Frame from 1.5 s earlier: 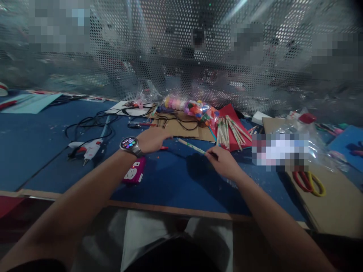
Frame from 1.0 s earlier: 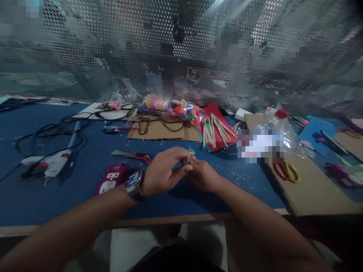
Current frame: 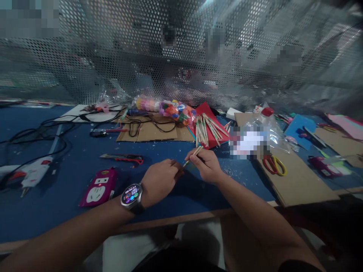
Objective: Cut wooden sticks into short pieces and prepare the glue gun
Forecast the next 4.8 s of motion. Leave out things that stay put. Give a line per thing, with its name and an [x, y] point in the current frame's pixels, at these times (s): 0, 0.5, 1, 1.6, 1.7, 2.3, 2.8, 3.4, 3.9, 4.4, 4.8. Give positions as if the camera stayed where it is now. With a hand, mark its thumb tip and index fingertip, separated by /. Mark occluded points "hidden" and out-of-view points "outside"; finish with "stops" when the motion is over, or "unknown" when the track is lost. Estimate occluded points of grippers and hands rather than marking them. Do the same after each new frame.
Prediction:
pair of wooden chopsticks: [193, 156] [197, 155] [191, 153] [175, 160] [179, 166] [176, 170] [171, 167] stops
clear plastic chopstick wrapper: [184, 165] [173, 163] [156, 155] [138, 145] [135, 143] stops
left hand: [180, 172]/[178, 172] [169, 167]/[168, 170] [132, 155]/[134, 153] [156, 161]/[165, 144] [170, 172]/[178, 154] [173, 171]/[171, 172] [167, 170]/[167, 170] [167, 171]/[166, 172] stops
right hand: [190, 155]/[184, 161] [204, 151]/[193, 154] [205, 141]/[198, 145] [183, 167]/[181, 165] [184, 172]/[183, 169] [223, 164]/[226, 168] [239, 156]/[249, 160] [239, 155]/[248, 160] [237, 154]/[247, 158] [240, 152]/[247, 157] [245, 150]/[249, 153]

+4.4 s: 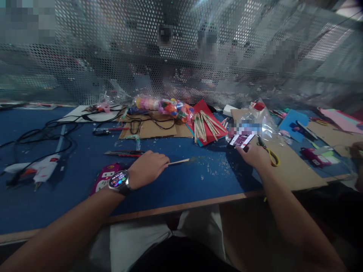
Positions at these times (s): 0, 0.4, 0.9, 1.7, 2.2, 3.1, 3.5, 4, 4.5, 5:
right hand: [236, 146]/[243, 150] [241, 144]/[245, 147] [242, 138]/[247, 140] [247, 132]/[252, 133] [248, 128]/[250, 136] [243, 128]/[251, 130] [243, 127]/[251, 130] [248, 131]/[248, 131] [250, 134]/[248, 132] [241, 148]/[242, 142]

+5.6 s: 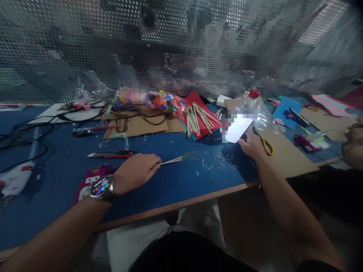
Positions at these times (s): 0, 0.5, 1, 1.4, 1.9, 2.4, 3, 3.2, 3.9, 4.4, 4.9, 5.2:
pair of wooden chopsticks: [163, 163] [162, 163] [163, 163] [162, 163] [163, 163] [163, 164] [168, 161] [166, 155] [157, 157] [159, 156] stops
red utility knife: [111, 155] [111, 155] [111, 155] [111, 155] [111, 155] [111, 155] [111, 155] [111, 155] [124, 149] [174, 152] [183, 153] [186, 149]
left hand: [159, 166]/[159, 167] [159, 166]/[159, 167] [159, 166]/[159, 167] [159, 166]/[159, 167] [159, 166]/[160, 167] [159, 166]/[159, 167] [161, 163]/[162, 163] [158, 156]/[159, 158] [126, 152]/[128, 149] [162, 157]/[175, 155] [146, 160]/[148, 159] [146, 160]/[146, 162]
right hand: [237, 138]/[237, 133] [238, 139]/[238, 132] [235, 139]/[237, 133] [231, 142]/[237, 130] [231, 140]/[238, 130] [231, 139]/[238, 129] [205, 150]/[203, 139] [175, 156]/[176, 153] [173, 157]/[170, 151] [173, 150]/[166, 146] [182, 147]/[172, 150] [188, 145]/[179, 151]

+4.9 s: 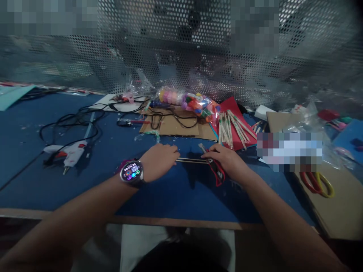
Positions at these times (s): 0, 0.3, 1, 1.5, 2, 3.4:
red utility knife: [213, 165] [215, 160] [219, 157] [218, 154] [221, 158] [221, 158]
pile of wrapped chopsticks: [234, 129] [234, 129] [234, 129] [234, 129] [228, 127] [212, 127]
left hand: [173, 162]/[174, 160] [173, 162]/[172, 164] [172, 168]/[171, 167] stops
right hand: [212, 157]/[201, 158] [218, 157]/[207, 160] [212, 156]/[211, 156] [212, 155]/[211, 155] [223, 132]/[231, 125] [211, 126]/[218, 122]

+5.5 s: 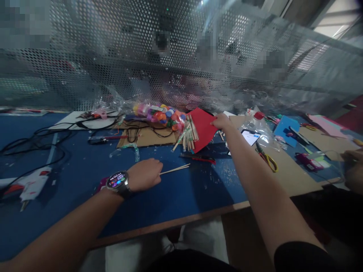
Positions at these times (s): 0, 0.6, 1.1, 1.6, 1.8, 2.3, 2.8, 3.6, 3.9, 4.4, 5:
pair of wooden chopsticks: [169, 171] [169, 171] [169, 172] [169, 172] [169, 172] [169, 171] [170, 170] [171, 170] [173, 170] [183, 167] [181, 165]
red and blue craft sheets: [201, 128] [175, 76] [159, 113] stops
left hand: [157, 175]/[156, 176] [157, 175]/[157, 176] [157, 176]/[156, 176] [156, 176]/[156, 177] [156, 176]/[156, 177] [157, 176]/[156, 177] [157, 176]/[156, 177] [162, 174]/[158, 176] [162, 175]/[160, 178] [167, 169]/[163, 176] [168, 165]/[166, 172]
right hand: [209, 121]/[212, 117] [203, 91]/[194, 86] [196, 127]/[198, 122] [191, 132]/[195, 127] [189, 133]/[193, 128] [204, 139]/[207, 135] [206, 148]/[207, 143] [196, 159]/[191, 154] [199, 161]/[193, 152] [201, 159]/[196, 150] [192, 164]/[188, 164]

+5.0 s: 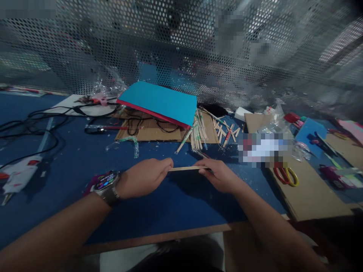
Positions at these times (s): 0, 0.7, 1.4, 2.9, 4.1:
pair of wooden chopsticks: [185, 168] [186, 171] [177, 168] [180, 174] [177, 172]
left hand: [170, 167]/[167, 175] [175, 171]/[167, 180] [166, 147]/[174, 161] [168, 174]/[170, 177] [171, 174]/[168, 178]
right hand: [199, 169]/[193, 168] [199, 168]/[195, 173] [200, 165]/[192, 171] [199, 165]/[197, 157] [206, 165]/[201, 162]

